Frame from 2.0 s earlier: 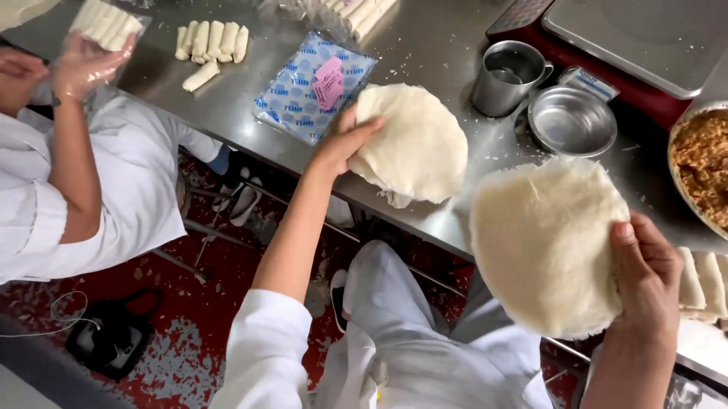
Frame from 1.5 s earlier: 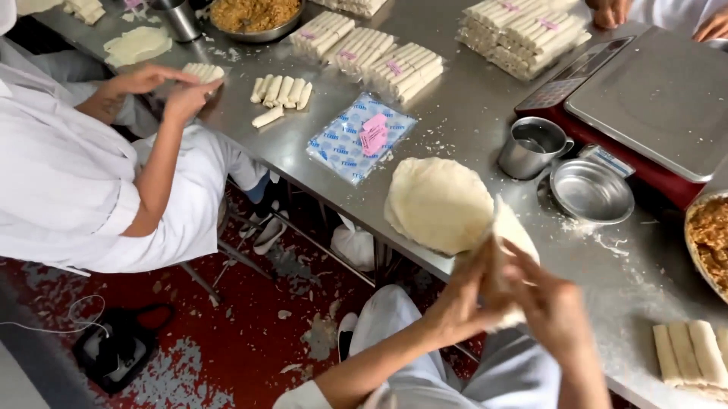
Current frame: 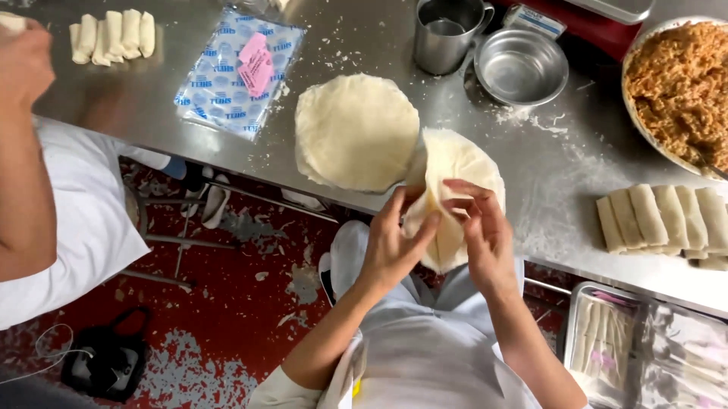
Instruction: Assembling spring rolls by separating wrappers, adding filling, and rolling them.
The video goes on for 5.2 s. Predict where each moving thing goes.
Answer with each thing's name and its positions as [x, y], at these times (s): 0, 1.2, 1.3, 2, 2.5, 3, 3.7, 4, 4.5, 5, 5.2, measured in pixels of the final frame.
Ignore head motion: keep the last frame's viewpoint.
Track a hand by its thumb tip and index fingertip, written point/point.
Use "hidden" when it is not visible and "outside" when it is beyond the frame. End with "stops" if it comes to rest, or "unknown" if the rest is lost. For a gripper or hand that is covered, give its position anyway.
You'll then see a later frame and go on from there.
thin round spring roll wrapper: [457, 195] [641, 206] [610, 213] [445, 198] [454, 175] [457, 175] [457, 181] [455, 181] [461, 197] [405, 101] [383, 95]
thin round spring roll wrapper: hidden [265, 239] [286, 203] [352, 129] [352, 129] [352, 129] [352, 129] [352, 129] [352, 129] hidden hidden
thin round spring roll wrapper: hidden hidden hidden hidden hidden hidden hidden hidden hidden [368, 126] [349, 131]
left hand: [435, 212]/[431, 200] [242, 233]/[238, 205] [278, 188]/[266, 194] [404, 210]/[428, 191] [427, 191]/[431, 169] [401, 216]/[412, 208] [421, 216]/[411, 210] [428, 204]/[418, 209] [426, 189]/[414, 172] [323, 112]/[323, 105] [320, 112]/[313, 73]
right hand: [464, 212]/[455, 193] [671, 220]/[652, 199] [658, 220]/[655, 212] [476, 209]/[468, 186] [439, 241]/[463, 193] [420, 230]/[424, 215] [459, 211]/[451, 220] [435, 204]/[439, 194] [433, 219]/[449, 192] [465, 100]/[475, 101] [403, 83]/[396, 75]

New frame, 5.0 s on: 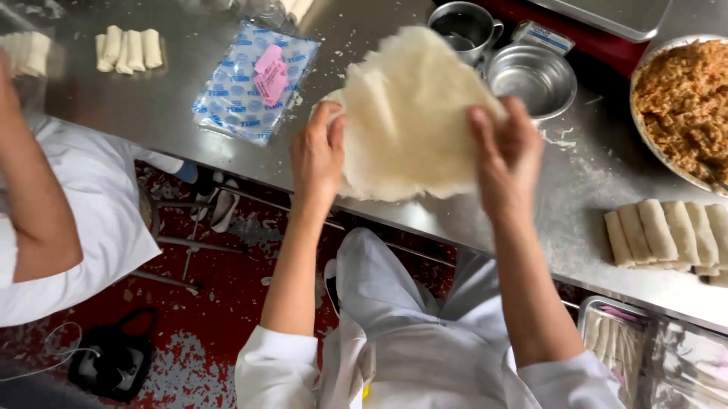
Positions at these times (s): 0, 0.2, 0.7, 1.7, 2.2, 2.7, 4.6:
thin round spring roll wrapper: [419, 114] [397, 108] [642, 124] [500, 191] [512, 197] [521, 195] [495, 207]
thin round spring roll wrapper: [381, 136] [363, 142] [370, 143] stops
left hand: [338, 122]/[338, 116] [334, 122]/[329, 85] [402, 155]/[398, 115] [443, 213]/[470, 213] [439, 212]/[449, 199] [475, 226]/[473, 228] [450, 179]/[441, 177]
right hand: [478, 114]/[487, 115] [417, 96]/[410, 88] [691, 124]/[698, 106] [489, 226]/[484, 222] [533, 226]/[515, 219] [487, 224]/[481, 227] [703, 37]/[683, 62]

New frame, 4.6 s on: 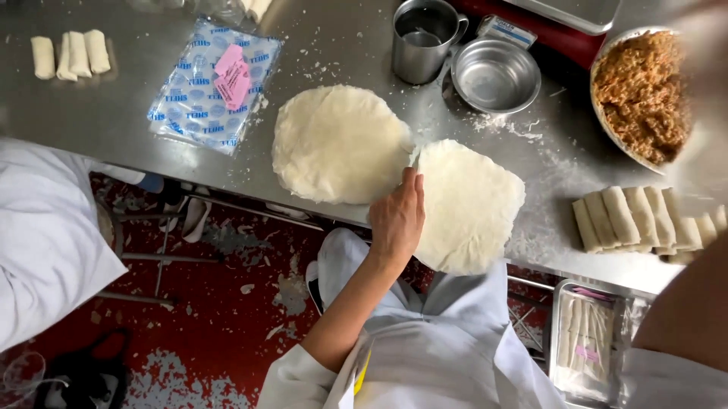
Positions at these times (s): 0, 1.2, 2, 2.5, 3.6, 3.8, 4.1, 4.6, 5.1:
thin round spring roll wrapper: [466, 207] [470, 201] [466, 222] [473, 232] [250, 316] [362, 319] [469, 199] [476, 201] [478, 204]
thin round spring roll wrapper: hidden hidden hidden hidden [348, 107] [343, 147] stops
left hand: [421, 181]/[412, 179] [450, 237]/[455, 235] [441, 211]/[419, 177] [427, 223]/[430, 192] [202, 328]/[224, 322] [342, 298]/[357, 279] [416, 216]/[424, 215] [428, 233]/[426, 223] [416, 227]/[419, 227]
right hand: [653, 36]/[635, 60] [463, 233]/[457, 237] [484, 228]/[478, 215] [495, 213]/[502, 200] [384, 68]/[380, 75] [402, 127]/[400, 85] [535, 183]/[523, 180] [429, 234]/[434, 223] [457, 218]/[451, 227]

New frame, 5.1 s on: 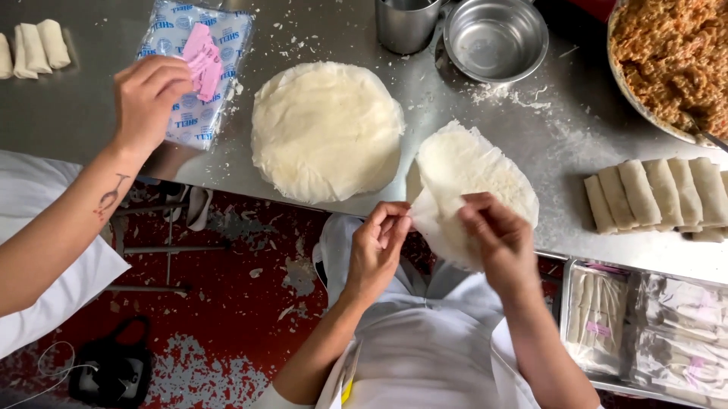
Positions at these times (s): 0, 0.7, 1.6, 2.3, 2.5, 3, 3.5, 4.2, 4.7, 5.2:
thin round spring roll wrapper: [474, 191] [471, 215] [360, 104] [465, 184] [463, 187] [476, 183] [461, 199] [460, 210] [388, 109] [538, 103]
thin round spring roll wrapper: hidden hidden [297, 138] [320, 135] [320, 135] [320, 135] [320, 135] [320, 135] hidden hidden
thin round spring roll wrapper: hidden hidden hidden hidden hidden hidden hidden [419, 210] [319, 132] [320, 132]
left hand: [406, 220]/[410, 219] [403, 218]/[395, 219] [346, 134]/[331, 90] [385, 204]/[413, 197] [393, 221]/[411, 209] [427, 216]/[426, 221] [427, 205]/[415, 183] [407, 176]/[403, 186] [240, 128]/[213, 91] [371, 147]/[352, 92]
right hand: [450, 208]/[444, 219] [541, 209]/[532, 208] [382, 92]/[363, 100] [461, 209]/[447, 192] [418, 257]/[422, 222] [438, 219]/[429, 218] [425, 234]/[441, 194] [502, 161]/[506, 182] [414, 69]/[416, 84] [534, 94]/[511, 94]

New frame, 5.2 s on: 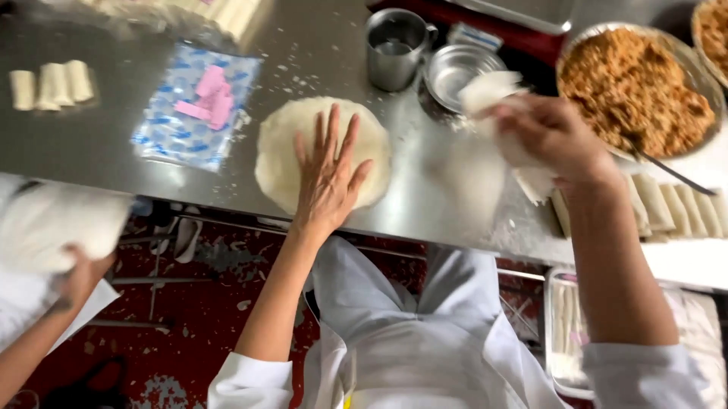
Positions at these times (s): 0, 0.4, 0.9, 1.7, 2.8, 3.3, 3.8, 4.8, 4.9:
thin round spring roll wrapper: [506, 125] [464, 227] [475, 220] [466, 199] [459, 201] [470, 196] [472, 197] stops
metal fork: [665, 168] [665, 168] [665, 168] [665, 168] [665, 168] [665, 168] [643, 153] [644, 132] [634, 125]
left hand: [372, 162]/[356, 117] [493, 181]/[487, 181] [422, 188]/[429, 186] [468, 229]/[473, 184] [458, 251]/[469, 207] [458, 251]/[475, 213] [463, 243]/[451, 201] [456, 235]/[464, 201] [457, 234]/[464, 203]
right hand: [503, 117]/[485, 118] [479, 211]/[473, 172] [499, 187]/[504, 135] [432, 113]/[441, 93] [439, 187]/[431, 141] [437, 188]/[438, 143] [667, 163]/[670, 172] [672, 145]/[666, 133] [665, 137]/[651, 129]

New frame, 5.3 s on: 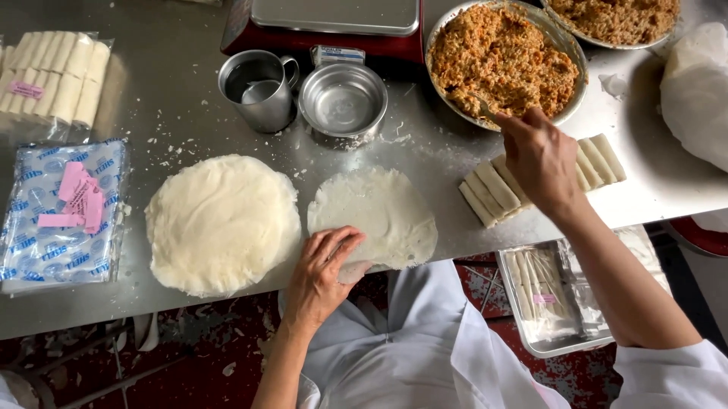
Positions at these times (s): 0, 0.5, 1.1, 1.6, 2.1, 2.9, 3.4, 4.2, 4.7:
thin round spring roll wrapper: [372, 219] [372, 224] [366, 227] [366, 228] [369, 216] [361, 216] [362, 212] [370, 204] [351, 205]
metal fork: [493, 115] [495, 109] [401, 246] [393, 243] [441, 211] [527, 154] stops
left hand: [370, 263]/[364, 238] [369, 266]/[351, 231] [359, 282]/[331, 240] [370, 275]/[335, 236] [356, 241]/[348, 241] [336, 254]/[331, 244] [323, 256]/[324, 248] [358, 240]/[371, 214] [359, 252]/[363, 226]
right hand: [507, 130]/[496, 123] [515, 125]/[510, 111] [443, 244]/[424, 242] [421, 237]/[410, 232] [555, 123]/[536, 124] [407, 241]/[392, 221] [385, 236]/[360, 218] [404, 228]/[392, 217] [379, 233]/[373, 226]

